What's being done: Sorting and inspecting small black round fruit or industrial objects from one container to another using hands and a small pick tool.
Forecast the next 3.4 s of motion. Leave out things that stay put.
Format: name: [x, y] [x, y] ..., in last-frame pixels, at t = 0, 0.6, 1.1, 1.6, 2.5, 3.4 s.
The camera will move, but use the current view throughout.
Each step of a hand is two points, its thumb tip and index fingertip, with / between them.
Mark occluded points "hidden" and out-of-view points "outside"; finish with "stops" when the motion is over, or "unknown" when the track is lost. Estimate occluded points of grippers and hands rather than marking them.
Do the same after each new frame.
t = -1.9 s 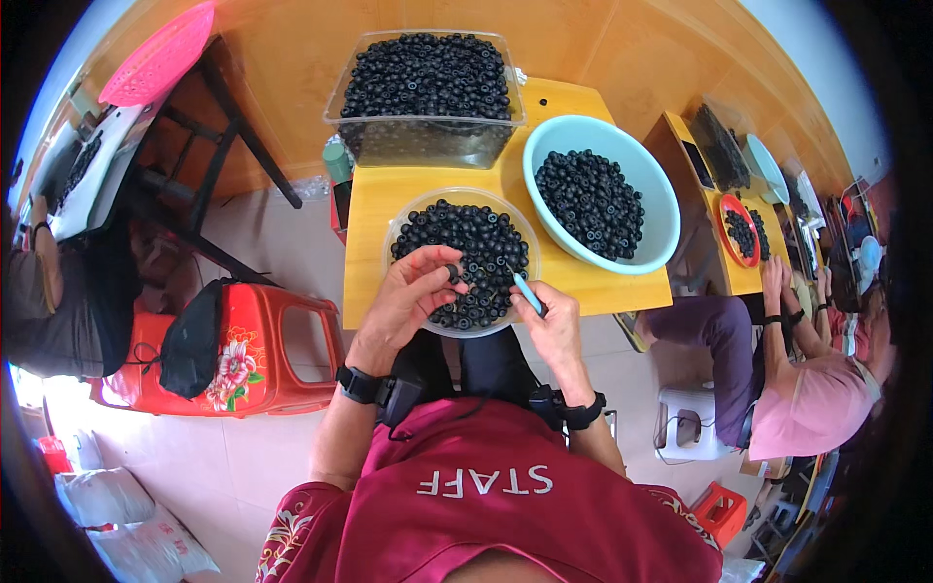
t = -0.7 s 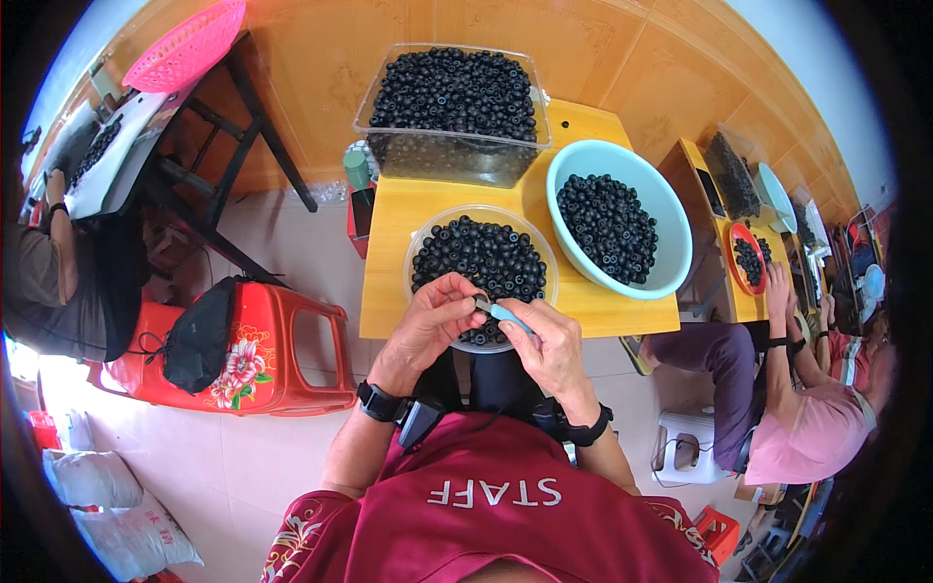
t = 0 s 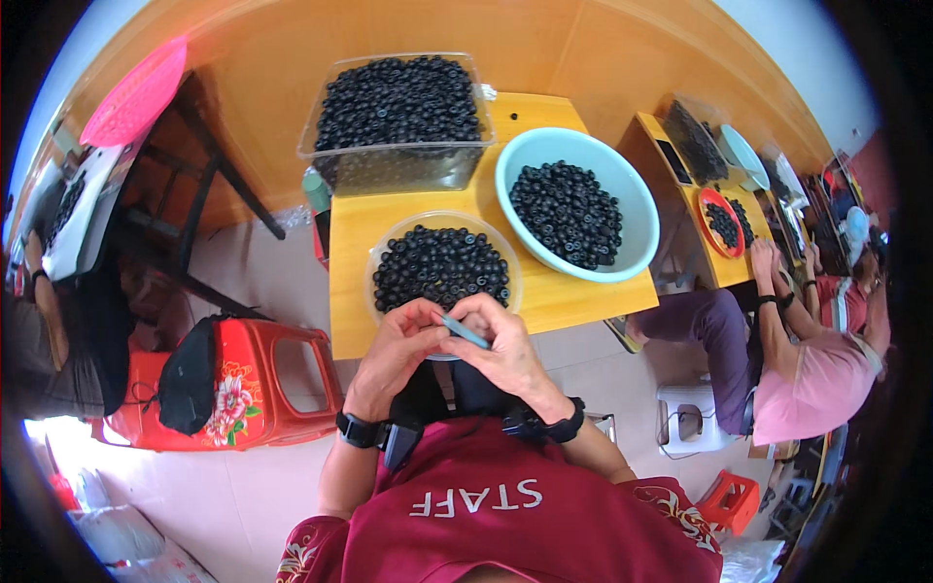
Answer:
blue-handled small knife: [464, 331] [598, 244] [530, 302] [496, 319] [472, 319] [482, 308]
small black ring: hidden hidden hidden [446, 304] [446, 316] [456, 337]
left hand: [443, 331]/[443, 319] [395, 302]/[397, 298] [432, 296]/[438, 282] [440, 310]/[447, 290] [436, 317]/[436, 305] [445, 339]/[441, 323]
right hand: [444, 342]/[454, 323] [580, 243]/[589, 225] [519, 304]/[518, 299] [491, 323]/[491, 309] [476, 328]/[476, 311] [461, 327]/[462, 329]

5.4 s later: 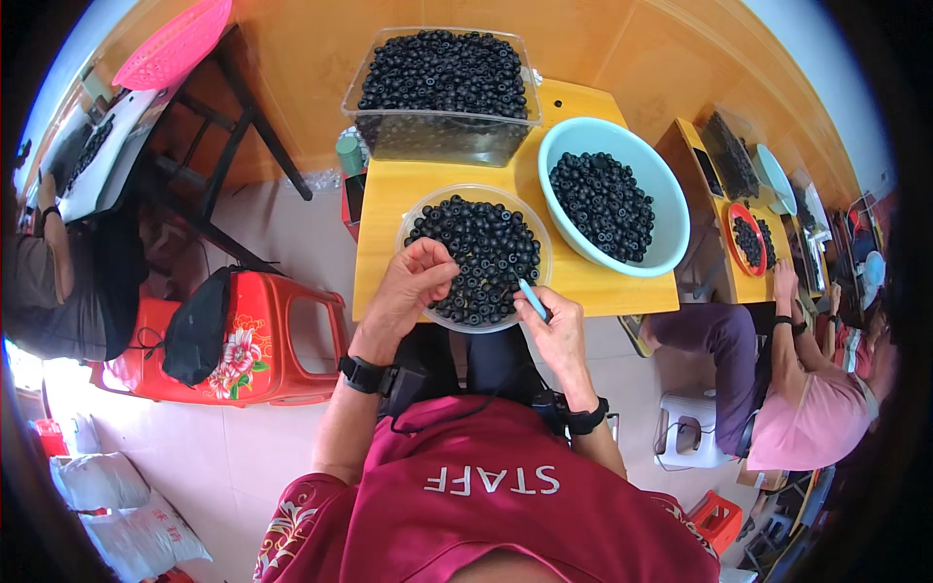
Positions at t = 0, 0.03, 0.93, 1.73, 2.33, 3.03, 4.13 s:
blue-handled small knife: [531, 297] [530, 297] [495, 300] [520, 287] [497, 304] [584, 259] [494, 304]
small black ring: hidden hidden [471, 284] [470, 291] [483, 306] hidden hidden
left hand: [451, 268]/[446, 258] [450, 268]/[447, 259] [459, 280]/[464, 269] [459, 291]/[463, 280] [471, 302]/[475, 290] [436, 274]/[436, 261] [457, 286]/[461, 266]
right hand: [521, 302]/[520, 297] [520, 302]/[519, 298] [493, 311]/[497, 289] [498, 299]/[503, 277] [477, 312]/[486, 298] [570, 261]/[572, 255] [490, 312]/[489, 297]

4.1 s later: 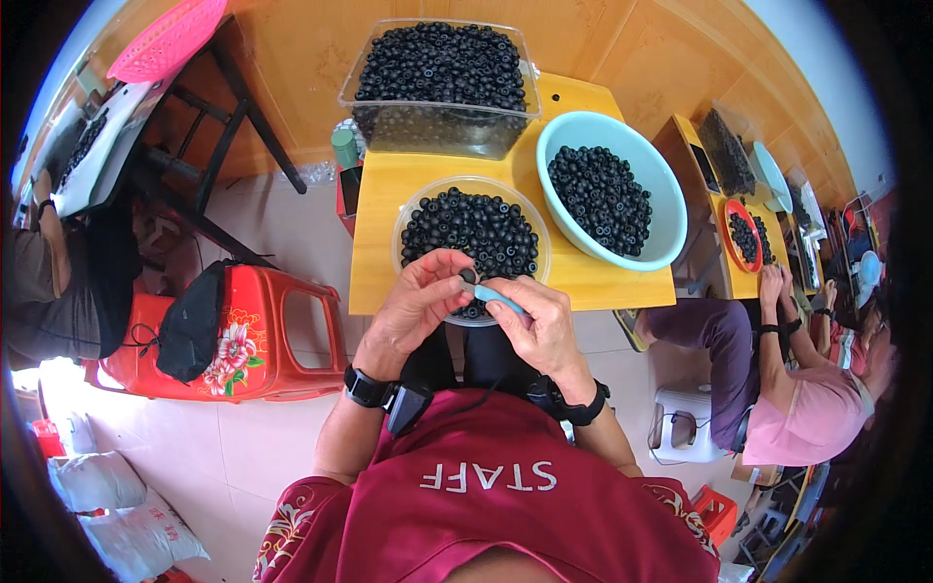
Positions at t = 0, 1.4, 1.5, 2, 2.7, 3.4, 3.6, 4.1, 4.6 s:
blue-handled small knife: [494, 297] [507, 287] [506, 286] [493, 299] [663, 204] [600, 246] [554, 274] [501, 300] [500, 291]
small black ring: [468, 275] [484, 290] [484, 290] hidden hidden hidden hidden hidden hidden
small black ring: hidden hidden hidden hidden hidden [483, 302] [479, 275] stops
left hand: [457, 279]/[461, 258] [468, 288]/[468, 277] [470, 289]/[470, 277] [471, 299]/[468, 285] [426, 271]/[426, 263] [477, 306]/[485, 291] [473, 282]/[475, 267] [466, 282]/[469, 265] [466, 276]/[466, 266]
right hand: [491, 305]/[490, 290] [483, 304]/[488, 281] [481, 305]/[486, 283] [475, 308]/[483, 290] [636, 204]/[645, 195] [591, 250]/[597, 240] [555, 279]/[555, 263] [502, 311]/[501, 284] [501, 302]/[501, 276]

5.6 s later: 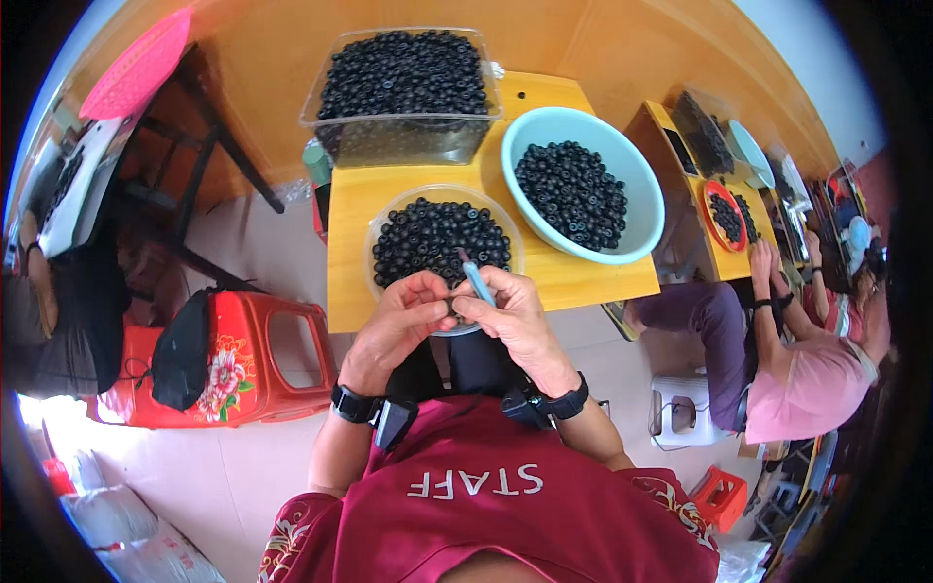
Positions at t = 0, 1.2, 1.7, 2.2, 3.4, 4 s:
blue-handled small knife: [475, 280] [524, 273] [514, 286] [468, 305] [474, 295] [468, 315]
left hand: [442, 307]/[440, 293] [441, 323]/[446, 311] [446, 300]/[451, 292] [427, 285]/[435, 270] [438, 296]/[437, 283] [443, 311]/[445, 303]
right hand: [456, 307]/[458, 300] [510, 276]/[508, 274] [502, 291]/[501, 289] [467, 315]/[466, 299] [452, 310]/[454, 290] [448, 326]/[452, 311]

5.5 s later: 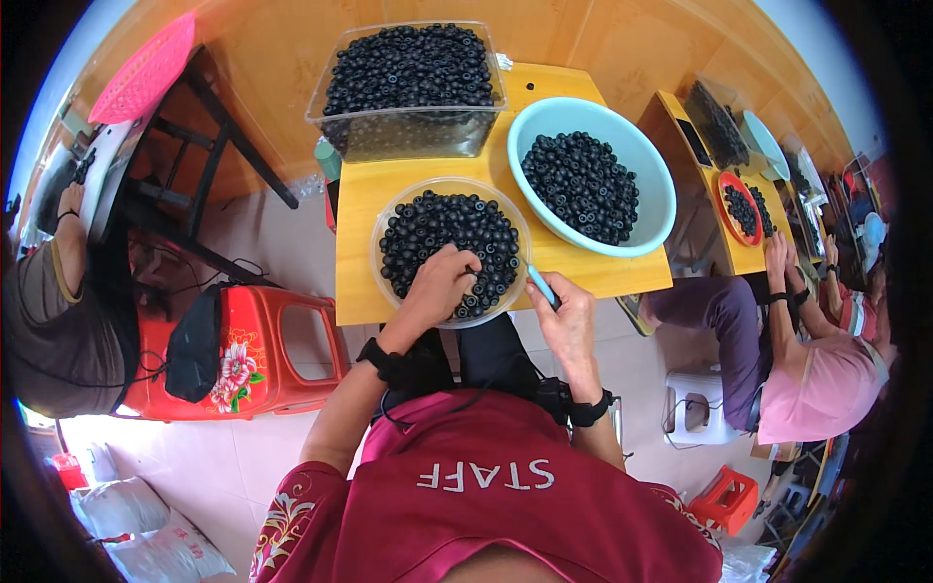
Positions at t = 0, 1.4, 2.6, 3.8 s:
blue-handled small knife: [539, 283] [479, 292] [469, 289] [609, 245]
small black ring: hidden [457, 279] [450, 300] hidden
left hand: [469, 280]/[472, 268] [441, 275]/[447, 264] [439, 298]/[439, 285] [469, 294]/[474, 283]
right hand: [533, 288]/[534, 284] [480, 305]/[483, 285] [448, 315]/[449, 296] [598, 244]/[607, 233]

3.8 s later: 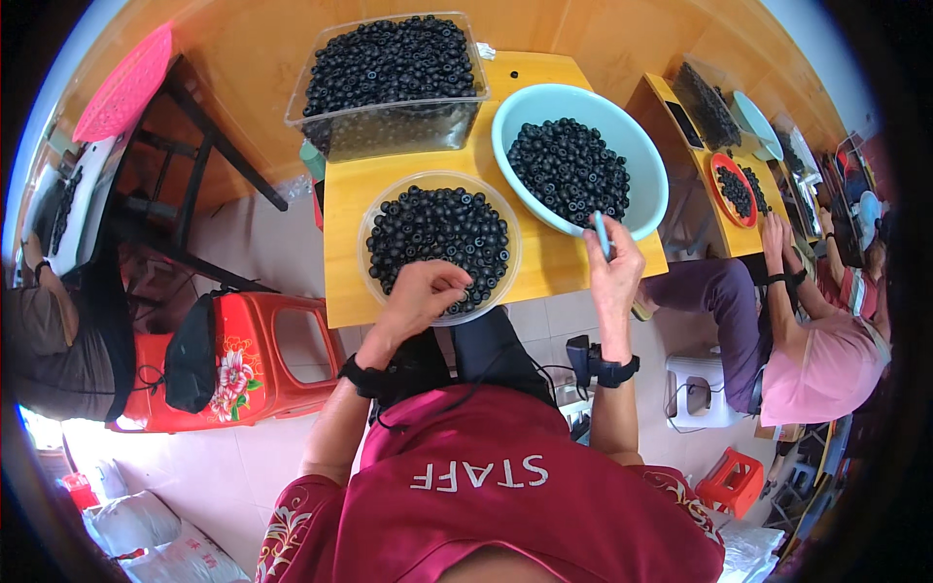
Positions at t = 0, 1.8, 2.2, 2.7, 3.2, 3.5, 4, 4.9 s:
blue-handled small knife: [601, 233] [532, 273] [469, 298] [467, 290] [450, 285] [489, 252] [453, 308] [713, 223]
small black ring: hidden [469, 269] [443, 277] [441, 280] [424, 276] [417, 293] hidden hidden
left hand: [459, 289]/[464, 279] [459, 271]/[462, 259] [431, 280]/[437, 262] [430, 280]/[432, 265] [410, 277]/[409, 275] [405, 294]/[407, 285] [432, 302]/[431, 282] [414, 286]/[418, 275]
right hand: [589, 233]/[597, 221] [528, 282]/[528, 272] [470, 306]/[466, 285] [470, 303]/[468, 279] [456, 292]/[450, 272] [489, 261]/[491, 248] [435, 315]/[439, 294] [692, 219]/[658, 126]

